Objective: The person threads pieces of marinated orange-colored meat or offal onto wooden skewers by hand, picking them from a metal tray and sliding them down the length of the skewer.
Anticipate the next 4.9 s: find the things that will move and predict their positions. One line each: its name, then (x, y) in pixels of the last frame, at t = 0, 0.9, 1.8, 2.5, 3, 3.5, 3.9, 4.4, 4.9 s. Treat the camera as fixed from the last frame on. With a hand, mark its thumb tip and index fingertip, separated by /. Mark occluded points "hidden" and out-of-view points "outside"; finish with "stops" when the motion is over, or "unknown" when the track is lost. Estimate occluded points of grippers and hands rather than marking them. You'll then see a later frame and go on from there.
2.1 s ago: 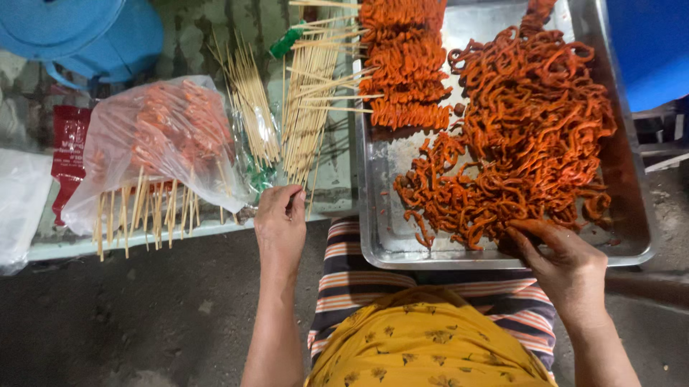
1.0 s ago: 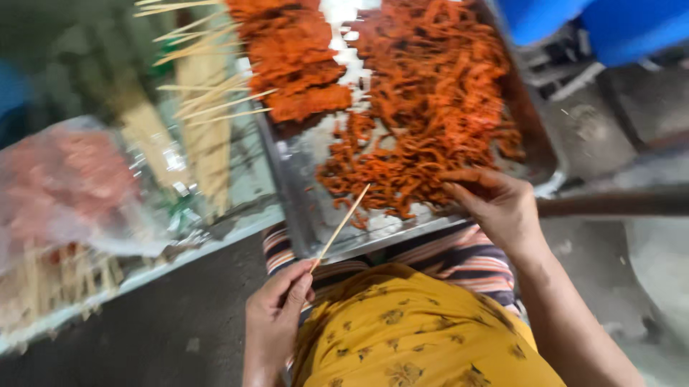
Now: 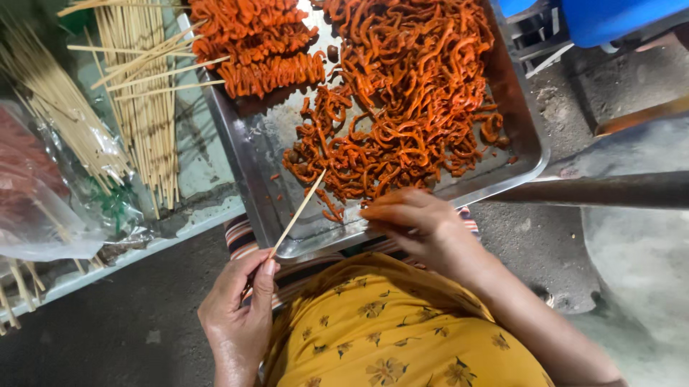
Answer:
wooden skewer: (295, 218) (281, 220) (273, 219) (269, 217) (266, 217) (270, 219) (283, 221) (271, 221) (272, 221)
long orange marinated intestine strand: hidden hidden (462, 150) (508, 157) (495, 102) (513, 90) hidden hidden hidden
left hand: (271, 262)/(265, 252) (260, 268)/(255, 255) (252, 266)/(249, 249) (249, 265)/(245, 250) (247, 267)/(243, 252) (252, 267)/(249, 251) (262, 269)/(261, 253) (251, 267)/(248, 251) (252, 266)/(247, 250)
right hand: (383, 235)/(366, 212) (405, 190)/(396, 169) (464, 161)/(463, 145) (623, 85)/(621, 86) (543, 56)/(544, 60) (531, 73)/(539, 54) (413, 156)/(413, 138) (444, 139)/(435, 132) (457, 146)/(438, 135)

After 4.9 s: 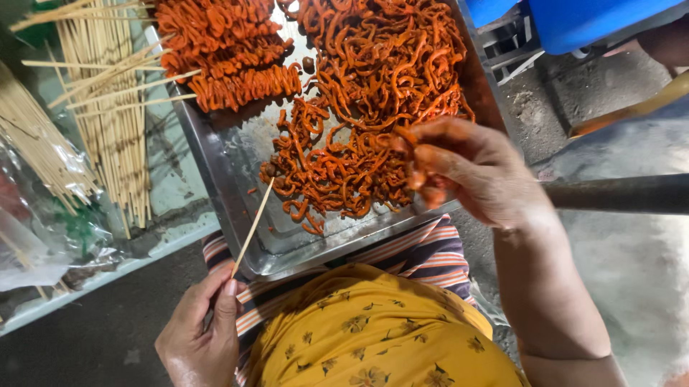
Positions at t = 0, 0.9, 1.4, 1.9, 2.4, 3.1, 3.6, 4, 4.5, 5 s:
wooden skewer: (251, 233) (255, 237) (250, 236) (251, 238) (261, 235) (264, 237) (257, 233) (258, 235) (259, 237) (269, 240)
orange marinated intestine piece: hidden hidden hidden hidden hidden hidden hidden hidden (347, 177) (358, 187)
left hand: (231, 281)/(226, 265) (233, 285)/(229, 270) (231, 286)/(223, 273) (233, 288)/(227, 275) (240, 284)/(235, 270) (243, 285)/(237, 271) (236, 284)/(230, 271) (236, 286)/(232, 271) (237, 287)/(229, 273) (246, 289)/(243, 273)
right hand: (430, 153)/(412, 141) (457, 138)/(464, 119) (373, 188)/(367, 171) (302, 164)/(307, 156) (375, 168)/(364, 169) (417, 185)/(414, 163) (439, 181)/(430, 158) (363, 188)/(353, 169) (351, 177)/(352, 169) (378, 180)/(373, 170)

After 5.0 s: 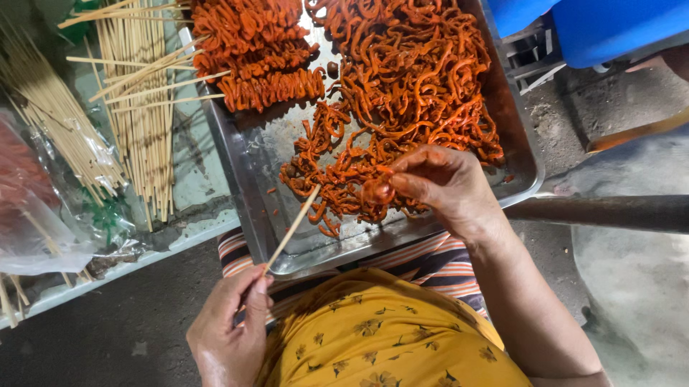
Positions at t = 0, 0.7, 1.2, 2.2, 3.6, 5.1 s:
wooden skewer: (287, 236) (331, 227) (326, 231) (319, 228) (311, 229) (317, 234)
orange marinated intestine piece: (378, 189) (364, 190) (358, 191) (346, 203) (341, 187) (353, 192)
left hand: (262, 283)/(260, 267) (295, 285)/(298, 253) (288, 288)/(292, 256) (281, 284)/(284, 256) (273, 286)/(278, 253) (277, 289)/(282, 256)
right hand: (398, 183)/(394, 173) (387, 184)/(375, 174) (378, 195)/(371, 182) (382, 185)/(355, 187) (367, 196)/(365, 179) (381, 183)/(371, 174)

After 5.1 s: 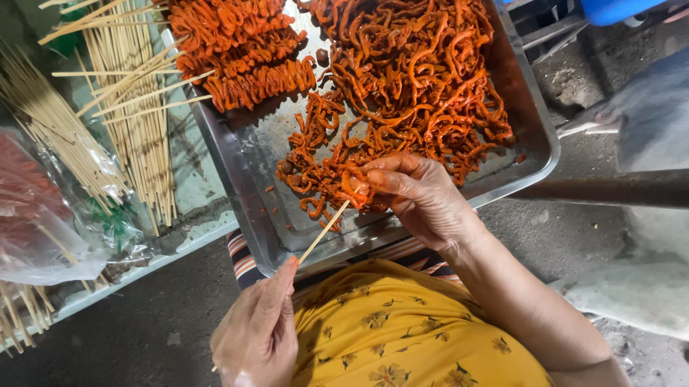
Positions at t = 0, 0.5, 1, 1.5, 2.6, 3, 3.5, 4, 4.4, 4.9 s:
wooden skewer: (322, 233) (320, 232) (319, 235) (315, 232) (311, 234) (308, 233) (311, 233) (316, 235) (323, 222) (277, 222)
orange marinated intestine piece: (356, 187) (355, 187) (348, 192) (340, 189) (336, 193) (333, 190) (333, 185) (333, 190) (307, 220) (261, 246)
left hand: (287, 290)/(287, 260) (285, 288)/(284, 257) (286, 286)/(285, 261) (286, 279)/(283, 257) (284, 282)/(279, 260) (284, 281)/(276, 258) (282, 286)/(282, 260) (294, 276)/(286, 259) (300, 271)/(291, 256) (254, 281)/(244, 271)
right hand: (384, 176)/(375, 167) (387, 176)/(377, 168) (377, 192)/(371, 179) (387, 175)/(371, 170) (364, 187)/(357, 173) (359, 195)/(353, 180) (354, 201)/(349, 181) (356, 181)/(334, 168) (332, 211)/(317, 211) (376, 172)/(374, 143)

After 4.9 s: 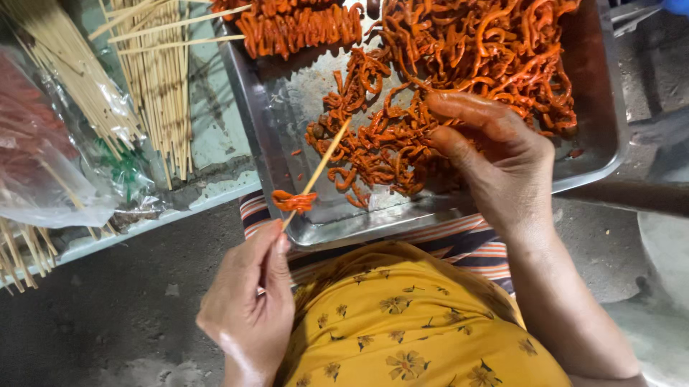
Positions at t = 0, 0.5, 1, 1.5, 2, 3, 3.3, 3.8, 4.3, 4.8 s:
wooden skewer: (314, 178) (314, 191) (331, 194) (356, 197) (350, 197) (348, 198) (362, 178) (352, 187) (290, 187) (323, 194)
orange marinated intestine piece: (294, 201) (295, 212) (311, 214) (333, 213) (328, 210) (329, 208) (338, 194) (335, 212) (275, 209) (303, 214)
short orange marinated intestine piece: hidden hidden (382, 158) (400, 143) (396, 144) (379, 153) (349, 186) (345, 205) (288, 200) (316, 205)
left hand: (283, 238)/(275, 225) (280, 245)/(271, 236) (296, 250)/(288, 234) (315, 249)/(312, 229) (314, 247)/(310, 224) (314, 247)/(310, 227) (324, 234)/(319, 213) (309, 243)/(306, 223) (260, 242)/(251, 230) (288, 246)/(279, 232)
right hand: (432, 138)/(436, 105) (357, 188)/(352, 175) (403, 152)/(389, 141) (422, 135)/(410, 134) (417, 139)/(394, 135) (399, 157)/(383, 152) (361, 195)/(355, 186) (372, 207)/(355, 164) (446, 170)/(448, 157) (469, 162)/(472, 146)

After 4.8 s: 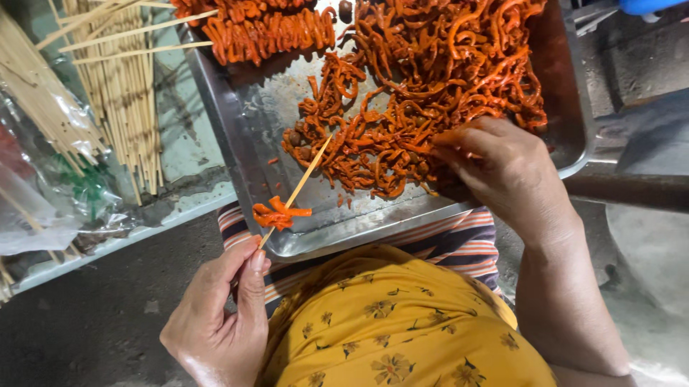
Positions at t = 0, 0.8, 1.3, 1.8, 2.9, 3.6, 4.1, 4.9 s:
wooden skewer: (292, 198) (297, 201) (294, 200) (292, 198) (295, 198) (295, 201) (299, 199) (344, 209)
orange marinated intestine piece: (271, 219) (277, 219) (275, 219) (274, 217) (276, 216) (278, 218) (280, 217) (320, 222)
short orange marinated intestine piece: (285, 210) (291, 211) (289, 210) (287, 208) (290, 208) (292, 211) (295, 210) (335, 217)
left hand: (257, 253)/(246, 239) (263, 253)/(253, 239) (261, 251)/(248, 239) (258, 251)/(247, 237) (259, 249)/(251, 236) (262, 251)/(255, 238) (265, 250)/(258, 237) (293, 246)/(287, 237)
right hand: (439, 158)/(440, 142) (425, 174)/(415, 159) (370, 141)/(361, 125) (372, 146)/(363, 123) (419, 165)/(401, 153) (469, 148)/(465, 125) (436, 161)/(426, 135) (451, 158)/(449, 132)

